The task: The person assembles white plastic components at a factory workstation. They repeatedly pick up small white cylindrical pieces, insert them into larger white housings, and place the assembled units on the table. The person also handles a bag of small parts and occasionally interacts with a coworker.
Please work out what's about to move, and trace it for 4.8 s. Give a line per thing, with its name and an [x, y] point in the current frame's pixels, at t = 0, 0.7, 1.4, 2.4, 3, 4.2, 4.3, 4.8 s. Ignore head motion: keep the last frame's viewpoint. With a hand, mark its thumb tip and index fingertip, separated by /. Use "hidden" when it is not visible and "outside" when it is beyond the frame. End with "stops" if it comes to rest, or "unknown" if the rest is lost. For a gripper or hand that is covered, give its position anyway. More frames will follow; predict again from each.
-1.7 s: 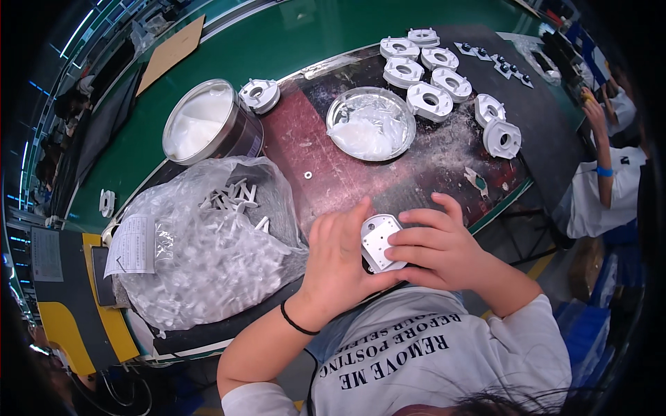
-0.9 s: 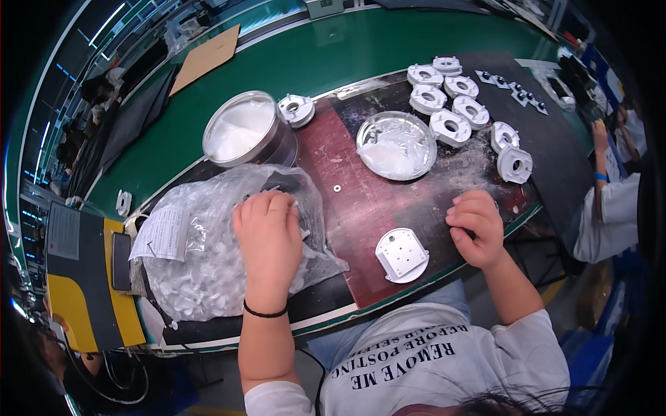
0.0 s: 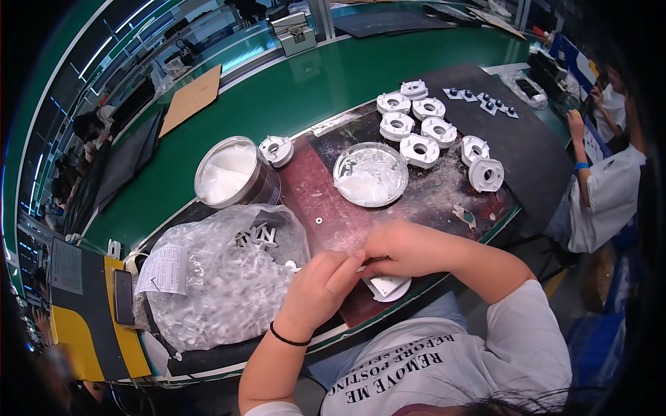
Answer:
white round plastic housing: [389, 287] [389, 287] [389, 287] [387, 272] [380, 272] stops
square perforated metal plate: [388, 285] [388, 285] [388, 285] [386, 269] [379, 270] stops
white plastic pin with disc head: [361, 268] [403, 183] [399, 189] [404, 188] [406, 229] [385, 249] stops
left hand: [356, 276]/[359, 250] [392, 315]/[379, 241] [394, 310]/[383, 243] [391, 301]/[378, 238] [386, 303]/[370, 234] [387, 305]/[366, 230] stops
right hand: [369, 273]/[362, 262] [411, 188]/[412, 179] [410, 193]/[408, 186] [411, 197]/[403, 197] [405, 242]/[391, 236] [384, 258]/[374, 247] stops

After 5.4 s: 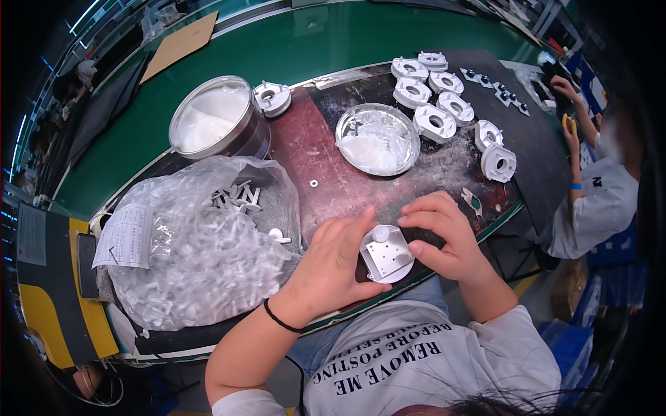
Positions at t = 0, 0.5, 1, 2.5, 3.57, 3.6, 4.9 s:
white round plastic housing: [387, 254] [386, 254] [386, 254] [384, 238] [165, 386] [164, 385] [173, 374]
square perforated metal plate: [388, 254] [386, 255] [386, 255] [387, 242] [164, 390] [164, 388] [170, 376]
white plastic pin with disc head: [381, 234] [381, 234] [382, 234] [377, 227] [158, 397] [158, 394] [165, 382]
left hand: [383, 286]/[374, 204] [382, 285]/[371, 202] [382, 284]/[369, 201] [378, 270]/[351, 195] [175, 382]/[156, 408] [175, 380]/[156, 405] [181, 369]/[165, 392]
right hand: [412, 247]/[402, 227] [401, 252]/[392, 238] [402, 253]/[398, 236] [422, 226]/[426, 217] [426, 205]/[427, 201] [427, 204]/[428, 201] [430, 205]/[433, 203]

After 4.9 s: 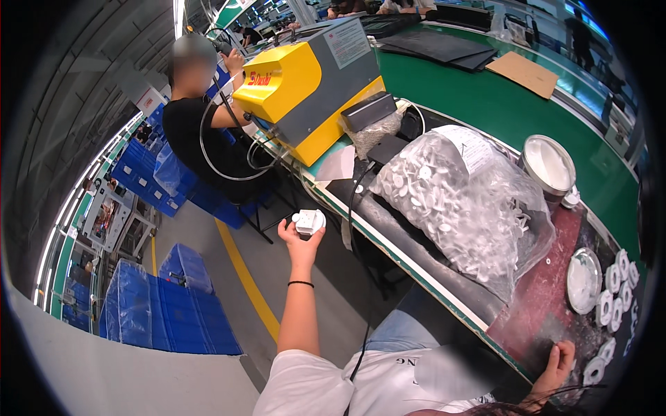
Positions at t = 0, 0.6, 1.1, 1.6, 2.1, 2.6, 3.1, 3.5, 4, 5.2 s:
white round plastic housing: [310, 223] [305, 223] [303, 228] [306, 232] [306, 228] [301, 230] [297, 233] [290, 232] [380, 239] [514, 280]
square perforated metal plate: [307, 220] [302, 223] [299, 228] [302, 232] [303, 228] [296, 228] [293, 232] [288, 232] [375, 238] [513, 280]
white plastic pin with disc head: [297, 217] [290, 220] [288, 223] [291, 227] [292, 225] [287, 226] [283, 230] [277, 229] [364, 221] [517, 261]
white round plastic housing: [571, 198] [571, 198] [571, 198] [577, 201] [578, 202] [577, 197] [574, 199] [602, 192] [568, 272] [577, 212]
left hand: [321, 229]/[284, 219] [315, 231]/[279, 219] [313, 237]/[275, 223] [316, 244]/[276, 228] [315, 237]/[283, 225] [309, 236]/[278, 228] [306, 238]/[274, 231] [304, 239]/[269, 227] [383, 270]/[351, 206] [496, 304]/[513, 236]
right hand: [556, 348]/[556, 349] [547, 351]/[549, 351] [603, 281]/[604, 279] [572, 214]/[578, 191] [581, 216]/[586, 211] [578, 208]/[583, 187] [573, 209]/[580, 195] [597, 203]/[601, 202] [572, 292]/[570, 267] [537, 282]/[546, 262]

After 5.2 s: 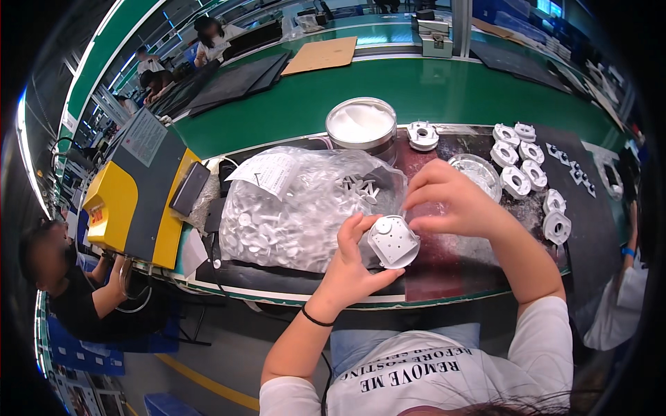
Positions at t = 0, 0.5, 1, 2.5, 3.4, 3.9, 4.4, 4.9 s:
white round plastic housing: [394, 242] [392, 249] [399, 253] [399, 262] [418, 256] [438, 254] stops
square perforated metal plate: [393, 243] [393, 249] [408, 248] [401, 263] [417, 255] [434, 252] stops
white plastic pin with disc head: [384, 226] [391, 230] [405, 226] [394, 244] [415, 229] [471, 176] [476, 156] [474, 157]
left hand: [398, 271]/[360, 211] [401, 276]/[366, 215] [411, 273]/[378, 216] [402, 290]/[368, 236] [417, 283]/[388, 222] [429, 282]/[413, 219] [429, 269]/[422, 235] [426, 266]/[420, 237]
right hand: [417, 228]/[411, 206] [407, 242]/[397, 218] [422, 238]/[409, 213] [406, 254]/[396, 231] [424, 239]/[420, 215] [472, 195]/[471, 162] [477, 177]/[477, 147] [477, 179]/[476, 147]

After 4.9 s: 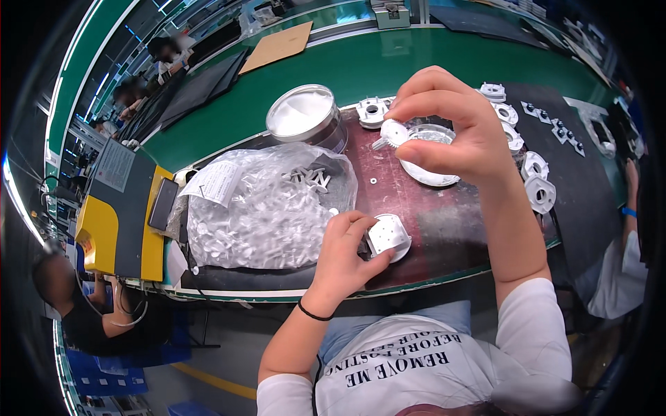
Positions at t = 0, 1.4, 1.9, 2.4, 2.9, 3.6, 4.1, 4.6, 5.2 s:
square perforated metal plate: [387, 235] [517, 265] [501, 277] [465, 281] [476, 281] [481, 237] [471, 267] [473, 244] [470, 235]
white plastic pin with disc head: [392, 134] [544, 180] [531, 218] [501, 241] [507, 218] [521, 229] [511, 216] [517, 211] [518, 218]
white round plastic housing: [540, 194] [533, 195] [501, 226] [472, 232] [477, 233] [476, 217] [477, 236] stops
left hand: [385, 253]/[373, 223] [508, 283]/[515, 250] [490, 293]/[499, 265] [455, 302]/[467, 271] [466, 301]/[478, 264] [473, 257]/[470, 221] [462, 288]/[466, 250] [456, 264]/[472, 225] [458, 252]/[467, 219]
right hand: [399, 160]/[394, 121] [546, 185]/[541, 177] [541, 221]/[529, 208] [515, 243]/[498, 227] [522, 217]/[502, 215] [536, 230]/[517, 220] [526, 219]/[508, 207] [530, 218]/[509, 202] [532, 223]/[511, 208]

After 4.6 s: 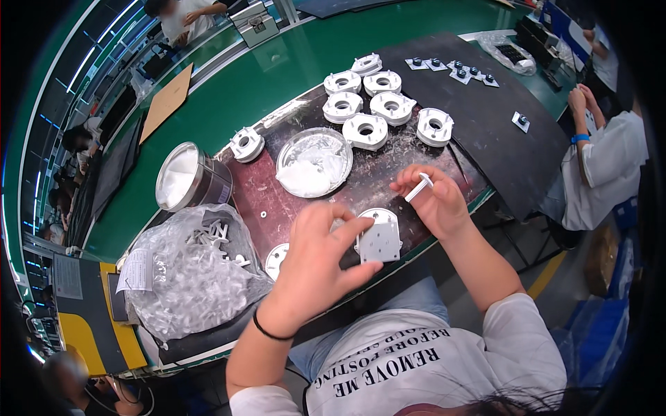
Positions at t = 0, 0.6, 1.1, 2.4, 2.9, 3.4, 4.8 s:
white plastic pin with disc head: [420, 186] [425, 193] [423, 191] [420, 192] [374, 201] [377, 206] [375, 215]
left hand: [370, 269]/[369, 224] [370, 253]/[368, 216] [373, 253]/[367, 218] [373, 255]/[363, 217] [385, 264]/[351, 196] stops
right hand: [438, 188]/[410, 179] [443, 193]/[415, 184] [442, 192]/[414, 183] [435, 195]/[411, 184] [382, 212]/[378, 192] [384, 218]/[380, 197] [383, 224]/[376, 205]

